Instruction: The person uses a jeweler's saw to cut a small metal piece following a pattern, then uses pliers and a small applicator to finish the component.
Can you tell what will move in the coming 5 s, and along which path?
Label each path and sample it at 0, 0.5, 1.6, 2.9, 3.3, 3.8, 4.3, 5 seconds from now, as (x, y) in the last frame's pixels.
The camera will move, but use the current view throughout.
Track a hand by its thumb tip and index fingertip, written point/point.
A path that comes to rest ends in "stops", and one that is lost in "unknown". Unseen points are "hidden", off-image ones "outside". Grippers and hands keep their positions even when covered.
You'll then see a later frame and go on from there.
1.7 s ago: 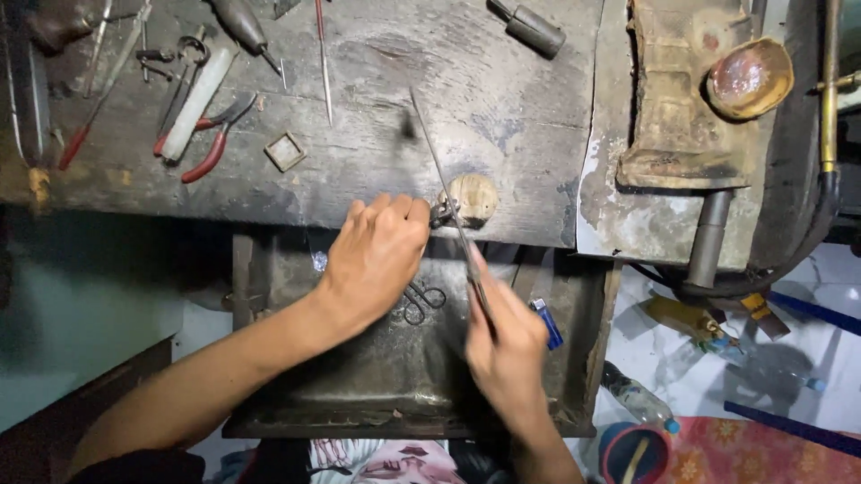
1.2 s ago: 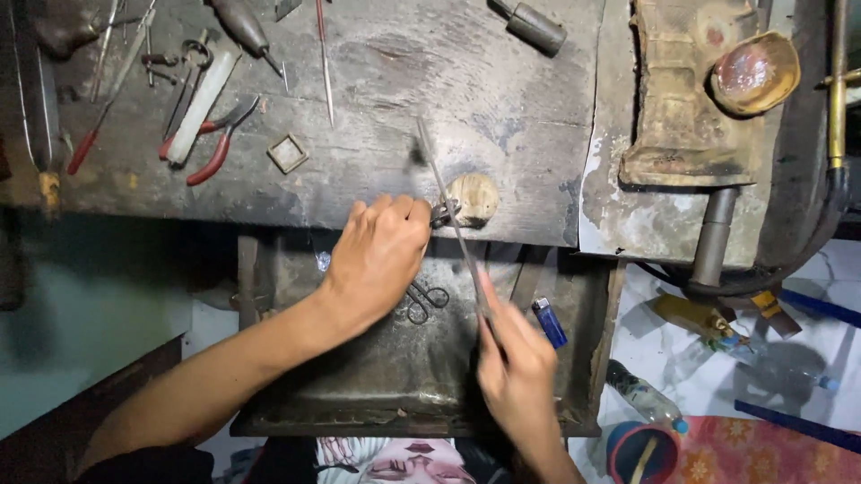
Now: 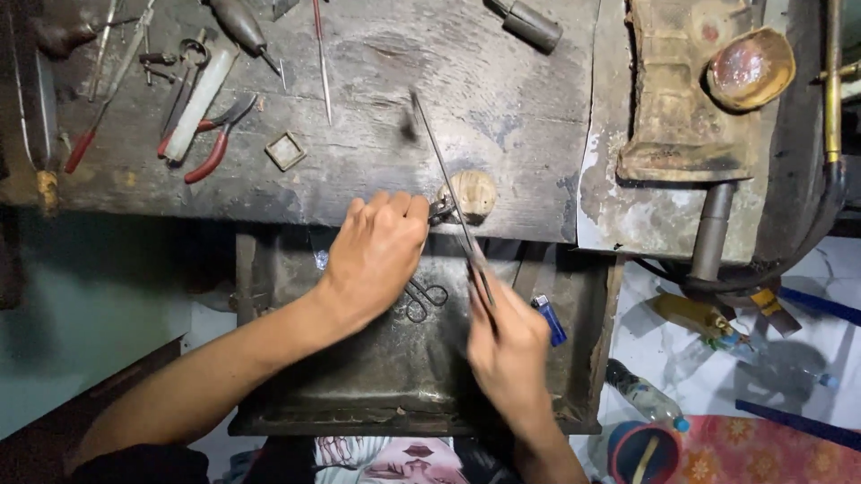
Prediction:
jeweler's saw: (464, 226) (463, 257) (474, 272) (469, 271) (471, 275) (505, 249) (552, 254) (478, 245)
left hand: (405, 218)/(412, 217) (398, 219)/(412, 215) (405, 220)/(412, 214) (410, 220)/(410, 220) (406, 219)/(411, 215) (398, 219)/(410, 220) (446, 228)/(409, 211) (443, 220)/(414, 223)
right hand: (479, 298)/(476, 258) (484, 333)/(478, 281) (488, 349)/(480, 316) (484, 346)/(483, 296) (497, 352)/(494, 304) (493, 332)/(496, 312) (516, 357)/(561, 304) (487, 327)/(485, 306)

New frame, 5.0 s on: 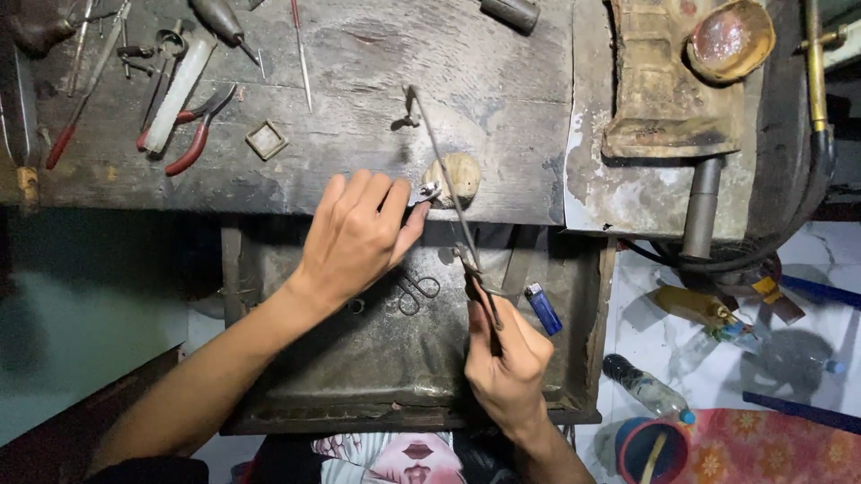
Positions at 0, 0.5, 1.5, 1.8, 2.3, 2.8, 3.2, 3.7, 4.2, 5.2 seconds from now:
jeweler's saw: (461, 226) (445, 204) (441, 202) (447, 227) (444, 228) (447, 214) (435, 188) (452, 240) stops
left hand: (426, 202)/(396, 206) (420, 198)/(400, 199) (398, 191)/(395, 209) (398, 191)/(393, 210) (402, 195)/(394, 209) (396, 194)/(393, 210) (401, 190)/(396, 208) (386, 191)/(393, 208) (380, 194)/(394, 202) (401, 196)/(395, 205)
right hand: (474, 309)/(471, 287) (464, 283)/(461, 302) (460, 283)/(462, 247) (465, 308)/(467, 266) (465, 311)/(463, 265) (463, 298)/(465, 266) (455, 279)/(457, 235) (475, 324)/(474, 275) stops

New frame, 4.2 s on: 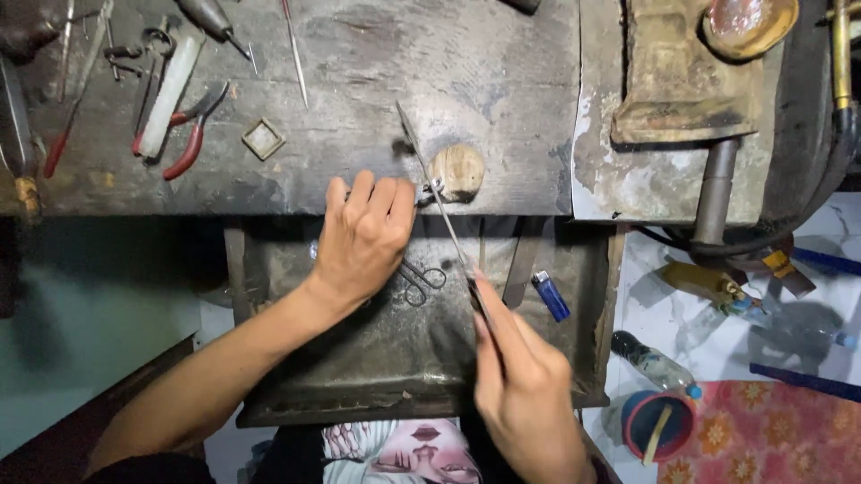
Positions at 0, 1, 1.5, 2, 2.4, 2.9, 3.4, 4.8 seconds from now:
jeweler's saw: (453, 239) (458, 242) (445, 226) (450, 204) (453, 229) (442, 203) (457, 233) (537, 177)
dark-handled pliers: (420, 198) (417, 196) (417, 195) (420, 198) (420, 195) (416, 192) (419, 195) (398, 208)
left hand: (378, 193)/(393, 200) (400, 193)/(395, 203) (407, 202)/(397, 203) (397, 185)/(394, 206) (401, 191)/(396, 203) (409, 196)/(394, 204) (382, 187)/(392, 204) (413, 223)/(402, 220)
right hand: (478, 329)/(475, 279) (480, 327)/(482, 280) (465, 308)/(465, 267) (460, 291)/(464, 252) (472, 314)/(468, 267) (462, 291)/(463, 246) (476, 314)/(472, 265) (578, 232)/(581, 204)

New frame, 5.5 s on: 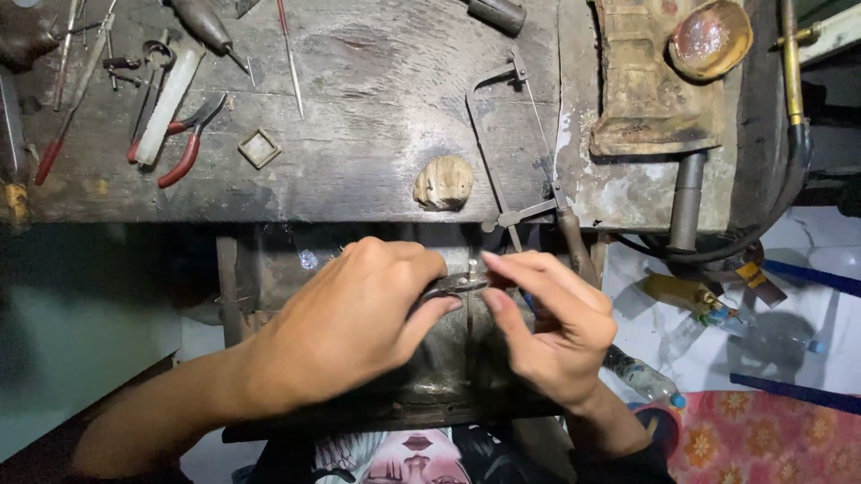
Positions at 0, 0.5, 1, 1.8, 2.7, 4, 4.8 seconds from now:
jeweler's saw: (525, 186) (525, 186) (525, 186) (524, 193) (416, 231) (466, 230) (434, 212)
dark-handled pliers: (441, 286) (451, 286) (457, 298) (341, 231) (338, 257) (400, 203) (409, 201)
small metal piece: (472, 272) (499, 297) (508, 313) (366, 210) (351, 226) (420, 193) (425, 193)
white wax stick: (170, 105) (170, 105) (170, 105) (170, 105) (395, 244) (161, 102) (161, 102)
left hand: (454, 306)/(432, 295) (462, 276)/(452, 266) (456, 246)/(471, 271) (339, 251)/(352, 203) (373, 271)/(385, 270) (416, 211)/(394, 199) (418, 202)/(399, 195)
right hand: (489, 288)/(491, 257) (493, 297)/(506, 278) (488, 318)/(527, 312) (559, 258)/(572, 235) (446, 318)/(442, 283) (473, 314)/(485, 280) (456, 287)/(459, 256)

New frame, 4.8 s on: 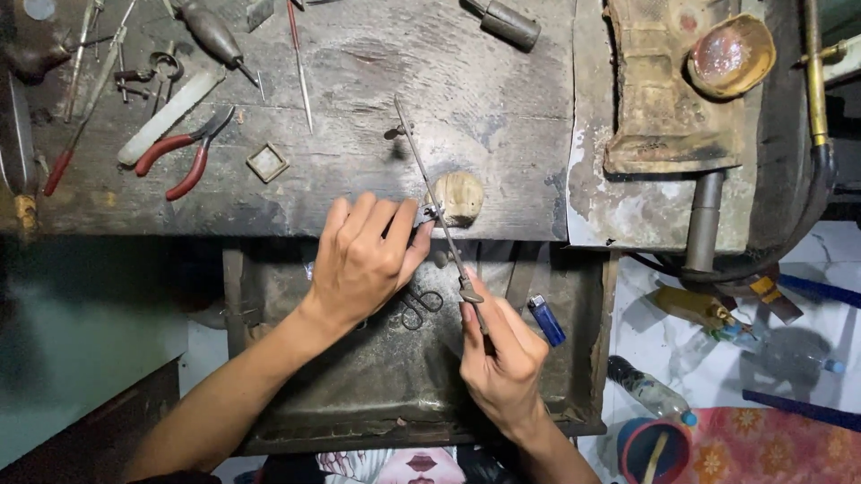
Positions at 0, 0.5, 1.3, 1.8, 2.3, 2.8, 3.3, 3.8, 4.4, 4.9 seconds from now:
jeweler's saw: (445, 231) (441, 230) (457, 255) (447, 229) (466, 271) (453, 252) (446, 236) (459, 267) (453, 240) (518, 236)
right hand: (467, 308)/(470, 276) (465, 306)/(466, 274) (482, 340)/(480, 295) (469, 307)/(469, 267) (489, 349)/(487, 304) (479, 326)/(473, 279) (473, 309)/(469, 269) (485, 341)/(480, 294) (471, 317)/(474, 286) (523, 348)/(526, 336)

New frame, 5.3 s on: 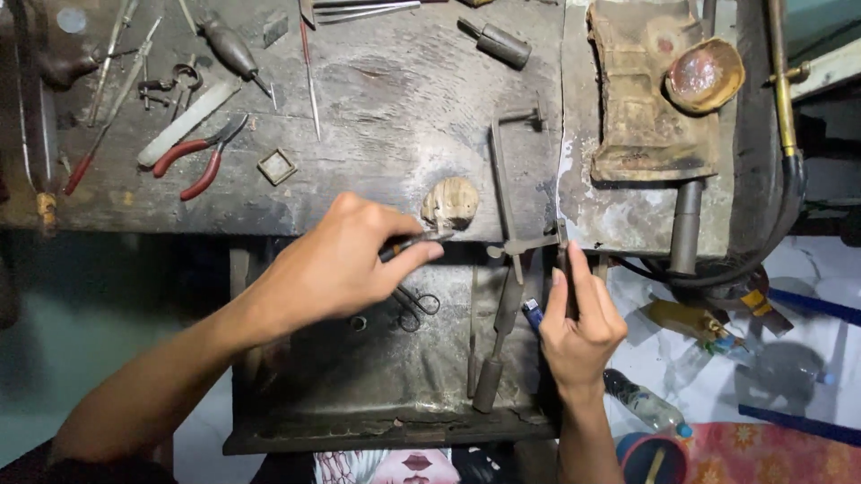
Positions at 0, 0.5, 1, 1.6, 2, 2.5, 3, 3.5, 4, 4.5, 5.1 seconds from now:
dark-handled pliers: (404, 243) (440, 288) (460, 321) (455, 299) (455, 305) (455, 308) (378, 262) (333, 253) (368, 260) (405, 291) (377, 273)
small metal piece: (436, 229) (474, 273) (497, 307) (510, 311) (527, 323) (524, 321) (529, 301) (472, 288) (462, 289) (424, 306) hidden
left hand: (438, 250)/(427, 245) (468, 299)/(431, 304) (486, 334)/(447, 333) (466, 309)/(465, 286) (471, 314)/(469, 296) (464, 317)/(470, 293) (410, 300)/(423, 274) (334, 266)/(343, 238) (362, 271)/(361, 267) (425, 303)/(419, 304) (405, 279)/(405, 275)
right hand: (564, 272)/(574, 245) (564, 271)/(585, 246) (524, 314)/(520, 299) (508, 312)/(513, 307) (531, 328)/(528, 319) (527, 324)/(522, 316) (529, 304)/(531, 294) (473, 300)/(477, 277) (461, 296)/(471, 283) (430, 313)/(432, 306) outside

